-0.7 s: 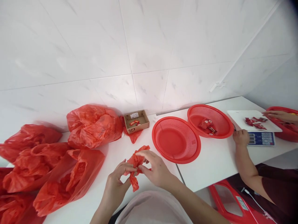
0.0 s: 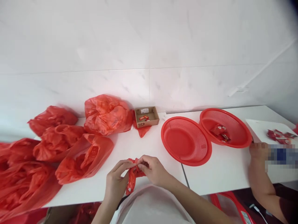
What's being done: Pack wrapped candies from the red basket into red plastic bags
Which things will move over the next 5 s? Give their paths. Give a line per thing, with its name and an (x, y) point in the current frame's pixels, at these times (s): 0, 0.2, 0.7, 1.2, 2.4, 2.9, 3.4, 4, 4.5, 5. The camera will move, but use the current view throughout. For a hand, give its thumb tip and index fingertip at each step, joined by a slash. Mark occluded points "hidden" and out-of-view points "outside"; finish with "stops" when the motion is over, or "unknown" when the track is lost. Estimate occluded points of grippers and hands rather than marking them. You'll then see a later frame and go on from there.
red plastic bag: (134, 172) (126, 181) (109, 182) outside hidden hidden hidden hidden hidden hidden
red plastic basket: (225, 128) (225, 128) (225, 128) (225, 128) (225, 128) (225, 128) (225, 125) (197, 125) (164, 149) (170, 147)
left hand: (129, 169)/(135, 167) (119, 178)/(126, 174) (100, 198)/(102, 195) outside unknown
right hand: (139, 166)/(136, 168) (131, 173)/(126, 176) (122, 177)/(119, 180) (107, 186)/(108, 189) (129, 179)/(129, 182) (209, 156)/(207, 152) (219, 135)/(222, 135) (209, 153)/(209, 148) (177, 174)/(175, 170) (164, 177)/(166, 167)

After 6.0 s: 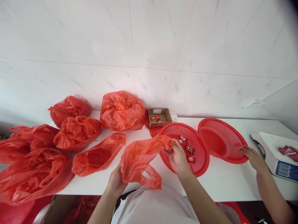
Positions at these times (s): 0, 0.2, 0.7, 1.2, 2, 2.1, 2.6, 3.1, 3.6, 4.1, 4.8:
red plastic bag: (141, 159) (147, 154) (145, 152) (136, 161) (145, 162) (149, 162) (149, 161) (148, 165) (142, 162) (146, 165) (149, 162)
large red and yellow candy packet: (180, 148) (180, 148) (180, 148) (180, 148) (180, 148) (180, 148) (179, 147) (174, 144) (153, 167) (157, 167) (157, 167)
red candy with white round label: (181, 140) (181, 140) (181, 140) (181, 140) (181, 140) (181, 140) (181, 140) (181, 140) (181, 140) (181, 140) (176, 144)
left hand: (128, 160)/(130, 162) (122, 159)/(123, 160) (142, 158)/(141, 156) (130, 163)/(128, 160) (133, 158)/(129, 151) (136, 157)/(134, 153) (142, 160)/(137, 149) (138, 154)/(139, 159) (130, 155)/(129, 149) (133, 157)/(128, 150) (137, 155)/(132, 149)
right hand: (168, 142)/(168, 143) (177, 139)/(178, 141) (155, 150)/(152, 150) (153, 162)/(150, 160) (157, 158)/(154, 155) (159, 155)/(157, 152) (174, 149)/(176, 142) (179, 143)/(172, 141) (149, 165)/(146, 159) (161, 163)/(158, 155) (177, 142)/(176, 140)

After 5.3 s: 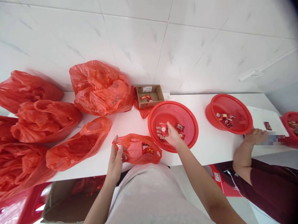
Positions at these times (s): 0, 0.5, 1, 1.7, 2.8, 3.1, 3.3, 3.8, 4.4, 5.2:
red plastic bag: (139, 150) (136, 149) (136, 150) (135, 151) (135, 152) (134, 151) (135, 151) (134, 151) (135, 152) (126, 155)
red candy with white round label: (164, 129) (151, 139) (135, 150) hidden hidden hidden hidden hidden hidden hidden
small red and white candy: (175, 117) (175, 117) (162, 134) hidden hidden hidden hidden hidden hidden hidden
dark red wrapped candy: (180, 127) (180, 127) (180, 127) (181, 128) (136, 153) (136, 153) (136, 153) (136, 153) (136, 153) hidden
red candy with white round label: (181, 136) (181, 136) (181, 136) hidden hidden hidden hidden (175, 139) (160, 135) hidden
left hand: (121, 145)/(116, 137) (121, 145)/(116, 137) (120, 146)/(115, 138) (119, 147)/(114, 138) (120, 147)/(114, 138) (117, 147)/(112, 139) (118, 146)/(113, 138) (118, 146)/(112, 138) (119, 147)/(112, 138) (104, 156)/(109, 151)
right hand: (166, 122)/(160, 124) (147, 141)/(143, 137) (160, 133)/(160, 133) (169, 130)/(169, 124) (162, 133)/(159, 127) (160, 130)/(158, 130) (160, 129)/(156, 131) (165, 137)/(165, 132) (162, 132)/(154, 135) (149, 151)/(150, 153)

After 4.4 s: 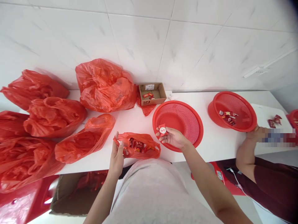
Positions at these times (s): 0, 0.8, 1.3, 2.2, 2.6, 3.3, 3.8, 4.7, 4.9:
red plastic bag: (138, 146) (130, 149) (131, 148) (135, 155) (134, 149) (136, 148) (140, 149) (138, 145) (133, 139)
left hand: (123, 141)/(117, 133) (110, 149)/(113, 145) (103, 153)/(105, 157) (133, 142)/(137, 150) (136, 153)/(142, 154) (126, 152)/(133, 144) (126, 162)/(133, 171) (139, 149)/(141, 146) (135, 151)/(136, 150)
right hand: (164, 128)/(157, 131) (152, 146)/(153, 148) (156, 138)/(155, 135) (142, 147)/(137, 145) (139, 149)/(130, 148) unknown

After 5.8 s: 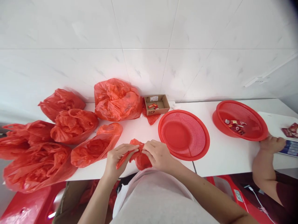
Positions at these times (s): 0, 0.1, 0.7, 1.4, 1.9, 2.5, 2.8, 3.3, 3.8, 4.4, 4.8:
red plastic basket: (241, 121) (241, 121) (241, 121) (241, 121) (241, 121) (241, 121) (241, 121) (241, 121) (239, 123) (212, 111) (171, 126)
red plastic bag: (141, 156) (141, 156) (136, 156) (93, 218) outside hidden hidden hidden hidden hidden hidden
left hand: (134, 151)/(139, 148) (132, 150)/(136, 147) (127, 156)/(129, 156) outside outside (100, 213)/(102, 216) (115, 178)/(118, 176) (138, 151)/(137, 146) (161, 137)/(154, 137) (184, 136)/(180, 130) (139, 150)/(139, 148)
right hand: (144, 151)/(146, 156) (146, 151)/(147, 156) (134, 155)/(133, 154) (141, 160)/(141, 163) (143, 165)/(144, 167) (151, 157)/(152, 160) (157, 154)/(155, 155) (213, 135)/(217, 131) (229, 121)/(231, 122) (218, 130)/(220, 128) (183, 148)/(183, 145)

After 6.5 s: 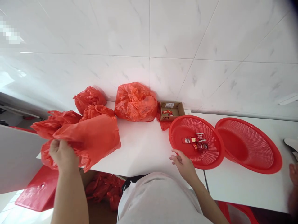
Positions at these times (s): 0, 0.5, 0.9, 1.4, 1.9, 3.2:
red plastic bag: (86, 137) (80, 161) (150, 151) (168, 143) (159, 147) (159, 156)
open red bag holding crumpled bags: (101, 148) (108, 142) stops
left hand: (70, 137)/(74, 137) (91, 136)/(85, 140) (141, 138)/(141, 135) (144, 145)/(142, 144) (139, 142)/(141, 140) (142, 156)/(147, 149)
right hand: (172, 156)/(171, 153) (167, 156)/(165, 154) (156, 155)/(156, 148) (188, 135)/(187, 138) (182, 142)/(181, 144) (192, 141)/(190, 137)

